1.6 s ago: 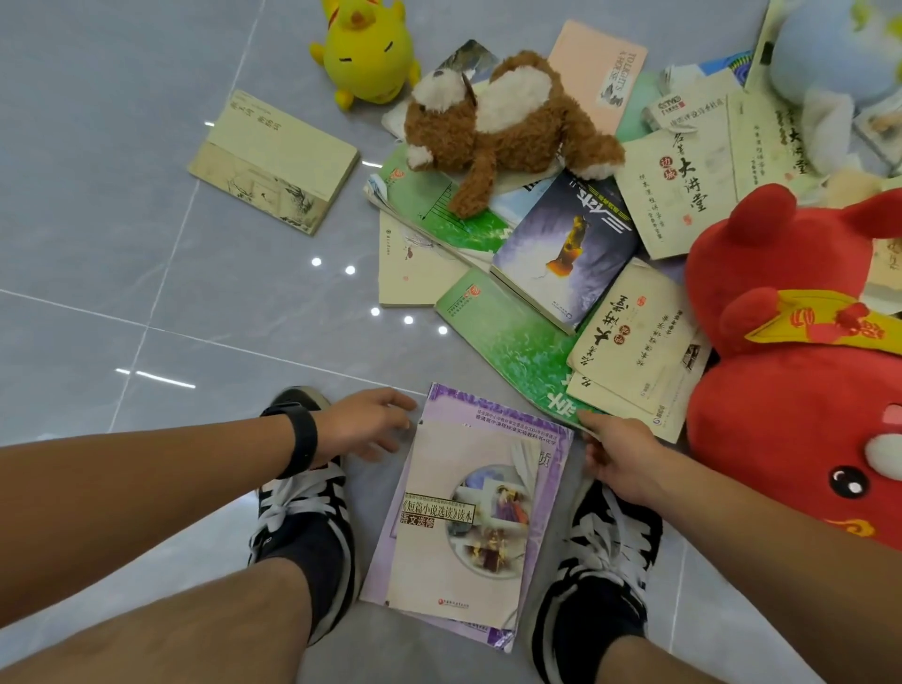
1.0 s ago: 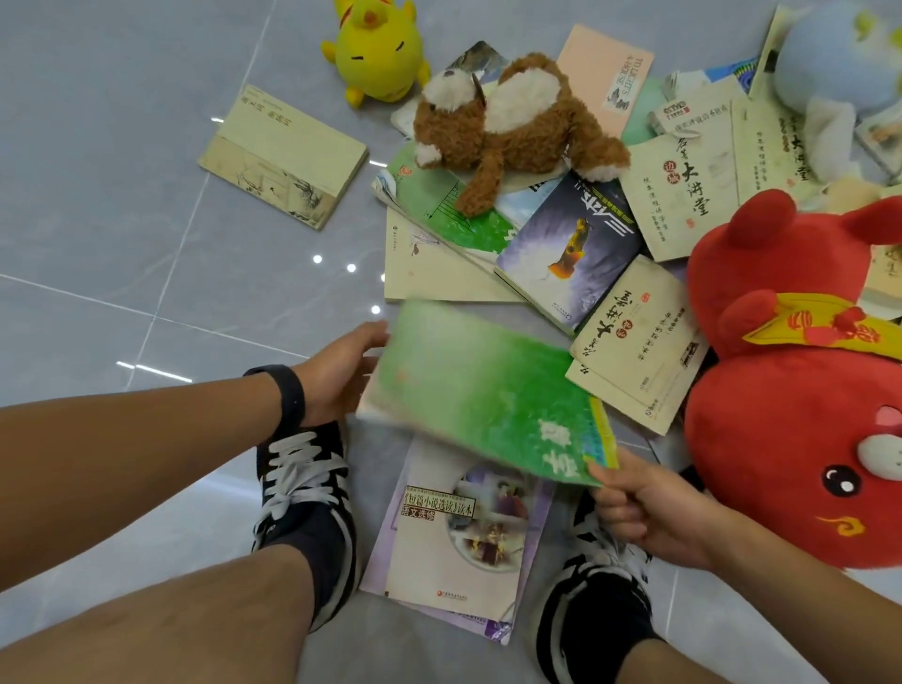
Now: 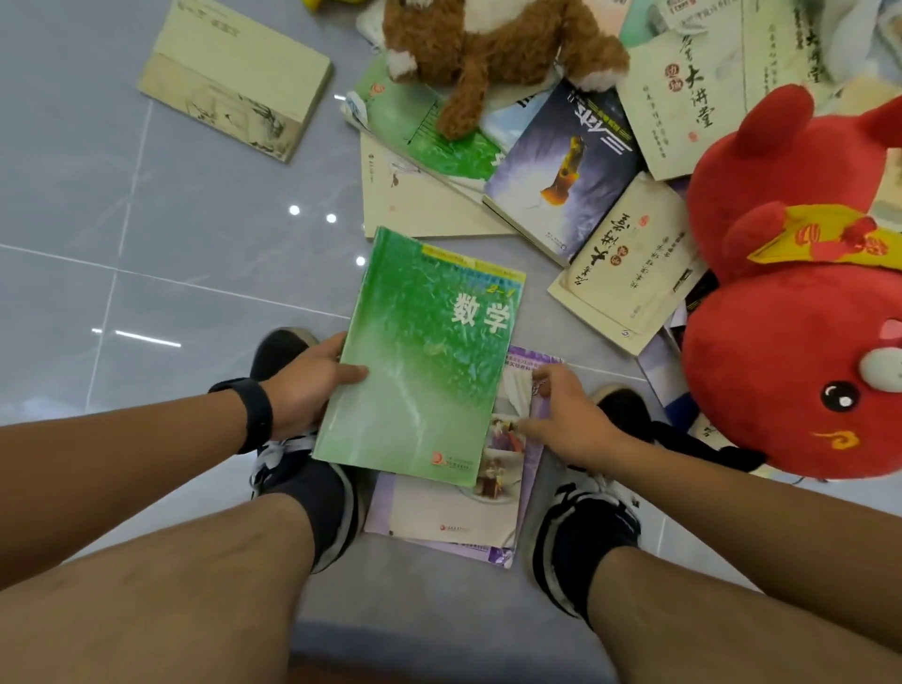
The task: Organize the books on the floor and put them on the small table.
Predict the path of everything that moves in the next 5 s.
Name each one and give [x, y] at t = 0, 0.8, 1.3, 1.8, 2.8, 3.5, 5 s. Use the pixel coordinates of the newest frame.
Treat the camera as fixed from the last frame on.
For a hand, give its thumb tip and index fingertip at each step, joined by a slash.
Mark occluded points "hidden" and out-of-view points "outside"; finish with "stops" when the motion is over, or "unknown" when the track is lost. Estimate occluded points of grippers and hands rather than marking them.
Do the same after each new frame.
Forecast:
green math textbook with yellow strip: [423, 358] [426, 358] [437, 357] [435, 425] [502, 346] [388, 271] [393, 254]
pale pink book with round picture: [465, 501] [444, 505] [561, 432] [568, 436] [459, 437] [426, 383] [394, 430]
purple textbook: [472, 550] [472, 550] [472, 550] [472, 550] [472, 550] [405, 474] [414, 481]
dark Three-Body novel: [564, 172] [564, 172] [564, 172] [564, 172] [560, 169] [494, 256] [438, 349]
left hand: [367, 373]/[382, 345] [379, 342]/[394, 347] [376, 387]/[396, 330] [413, 454]/[402, 399] [413, 415]/[411, 390] [386, 356]/[375, 344] [400, 366]/[413, 369]
right hand: [513, 424]/[532, 381] [491, 450]/[491, 446] [611, 413]/[597, 399] [633, 375]/[608, 358] [547, 222]/[560, 236] [563, 264]/[563, 239] [470, 350]/[484, 369]

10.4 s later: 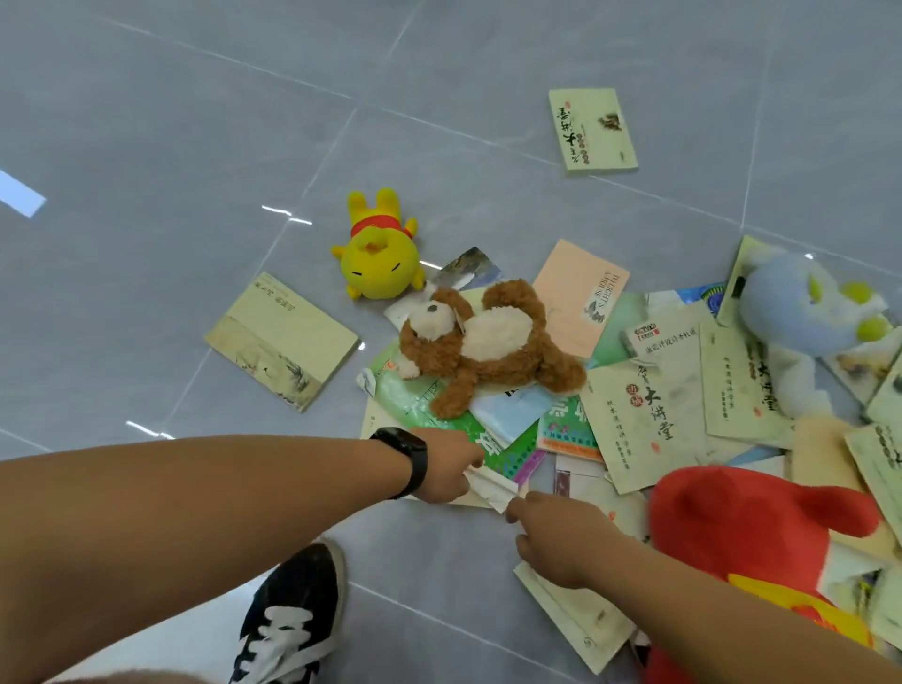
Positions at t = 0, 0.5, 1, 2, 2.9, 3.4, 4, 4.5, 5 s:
light blue physics textbook: [507, 412] [507, 412] [507, 412] [522, 395] [524, 399] [491, 419] [492, 399] [493, 390] [492, 548]
worn green textbook with curled pages: [444, 416] [444, 416] [444, 416] [444, 416] [444, 416] [444, 416] [444, 416] [434, 444] [556, 635]
brown and white plush animal: [486, 346] [499, 269] [512, 236] stops
cream calligraphy booklet: hidden [501, 366] [501, 366] [501, 366] [501, 366] [501, 366] [469, 301] [460, 292] [460, 292]
left hand: [469, 474]/[479, 457] [490, 332]/[500, 314] [436, 442]/[480, 414] [460, 394]/[480, 390] [475, 409]/[491, 409] [476, 464]/[487, 453] [442, 365]/[453, 334] [412, 374]/[392, 360] [465, 458]/[488, 430]
right hand: [517, 528]/[506, 510] [582, 450]/[573, 446] [590, 525]/[578, 502] [575, 535]/[570, 522] [573, 546]/[569, 539] [571, 524]/[561, 511] [528, 456]/[523, 456] [546, 440]/[537, 423] [574, 520]/[558, 500]

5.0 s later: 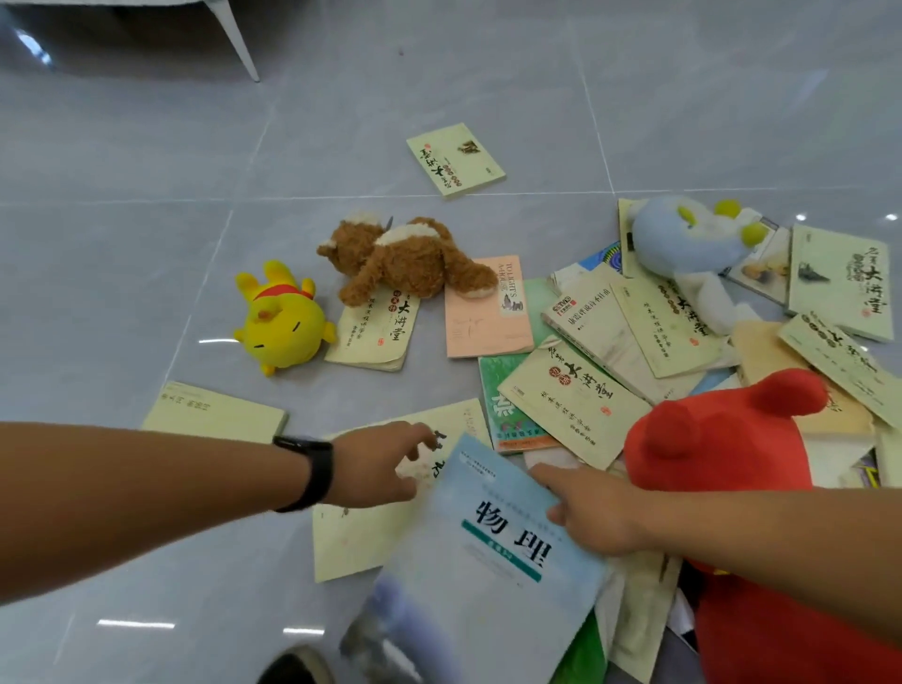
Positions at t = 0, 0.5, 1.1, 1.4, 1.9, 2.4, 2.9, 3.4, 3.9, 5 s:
light blue physics textbook: [479, 578] [514, 606] [504, 628] [443, 584] [459, 623] [461, 627] [459, 621] [428, 584] [404, 515] [404, 515]
worn green textbook with curled pages: [582, 653] [612, 665] [602, 682] [534, 643] [550, 669] [549, 670] [543, 649] [515, 638] [511, 669] [511, 669]
green math textbook with orange strip: [510, 395] [510, 395] [510, 395] [510, 395] [510, 395] [493, 390] [505, 375] [468, 435] [483, 470] [491, 557]
left hand: [414, 487]/[434, 450] [475, 507]/[461, 454] [447, 530]/[425, 504] [408, 474]/[398, 451] [402, 516]/[403, 492] [402, 521]/[412, 491] [401, 525]/[410, 493] [414, 423]/[409, 424] [431, 411]/[419, 388] [450, 515]/[459, 482]
right hand: [552, 510]/[529, 495] [551, 488]/[485, 459] [531, 461]/[482, 441] [534, 445]/[504, 431] [543, 426]/[491, 397] [524, 431]/[505, 394] [542, 401]/[535, 393] [518, 528]/[485, 483] [542, 549]/[511, 508] [558, 499]/[544, 472]

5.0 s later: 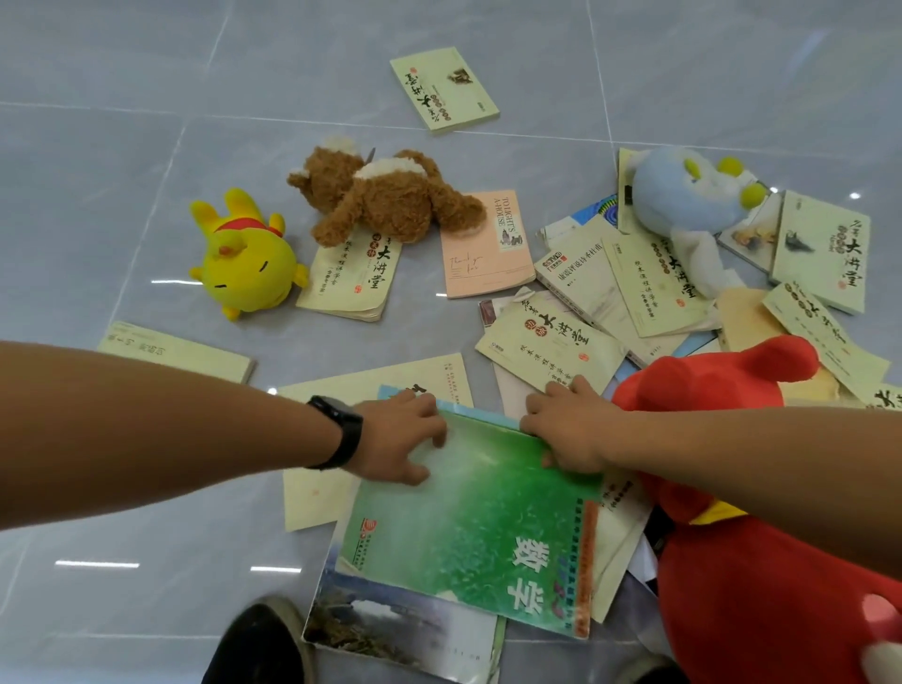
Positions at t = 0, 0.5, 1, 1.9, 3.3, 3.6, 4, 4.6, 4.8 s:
light blue physics textbook: [402, 621] [402, 621] [402, 621] [350, 588] [404, 506] [375, 510] [371, 495] [383, 502] [386, 382]
green math textbook with orange strip: [476, 515] [467, 573] [446, 554] [454, 538] [491, 504] [498, 479] [460, 542] [465, 545] [466, 432]
cream Dream of the Red Chamber book: [359, 402] [359, 402] [359, 402] [352, 440] [345, 400] [403, 355] [470, 418] [476, 416] [483, 298]
left hand: [430, 471]/[440, 438] [391, 544]/[378, 543] [351, 486]/[330, 494] [372, 414]/[375, 360] [379, 349]/[397, 351] [350, 310]/[358, 324] [414, 427]/[398, 378] [431, 424]/[430, 402] [429, 330]/[415, 285]
right hand: [539, 457]/[526, 430] [468, 449]/[444, 421] [508, 466]/[525, 434] [481, 410]/[484, 392] [532, 407]/[543, 395] [533, 367]/[534, 364] [546, 332]/[561, 354] [503, 403]/[503, 391] [515, 309]/[523, 286]

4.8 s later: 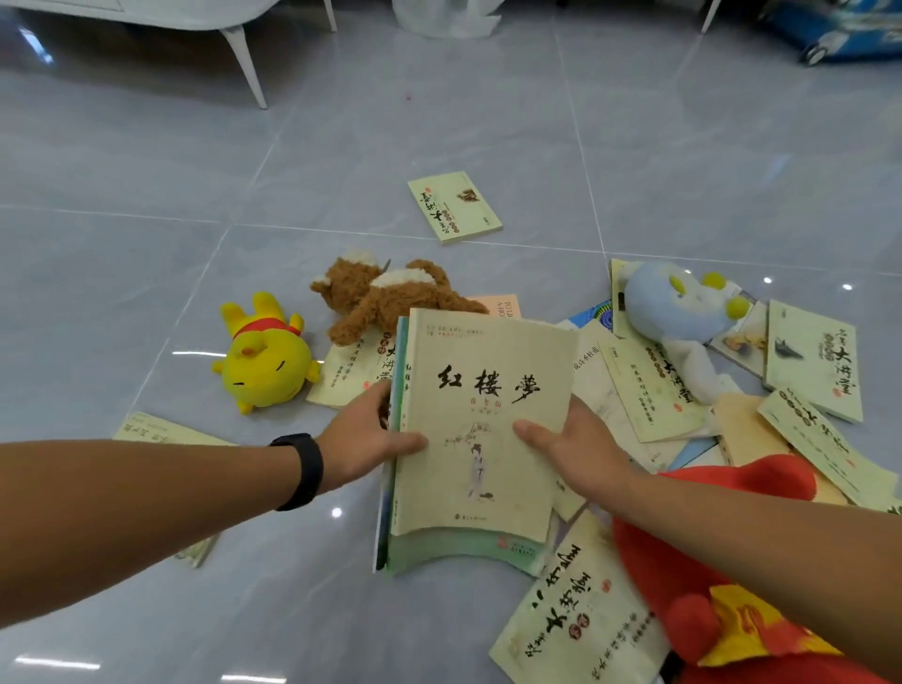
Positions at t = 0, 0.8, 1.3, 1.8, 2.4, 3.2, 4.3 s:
light blue physics textbook: [388, 494] [442, 288] [351, 543] outside hidden hidden hidden
green math textbook with orange strip: [465, 547] [453, 311] [410, 412] [332, 441] hidden hidden hidden
cream Dream of the Red Chamber book: [482, 423] [459, 392] [433, 536] outside hidden hidden hidden
left hand: [432, 439]/[420, 393] [419, 402]/[418, 373] [399, 527]/[394, 519] outside/[356, 663] unknown
right hand: [515, 420]/[522, 396] [495, 387]/[499, 363] [455, 498]/[468, 484] [500, 626]/[518, 598] unknown

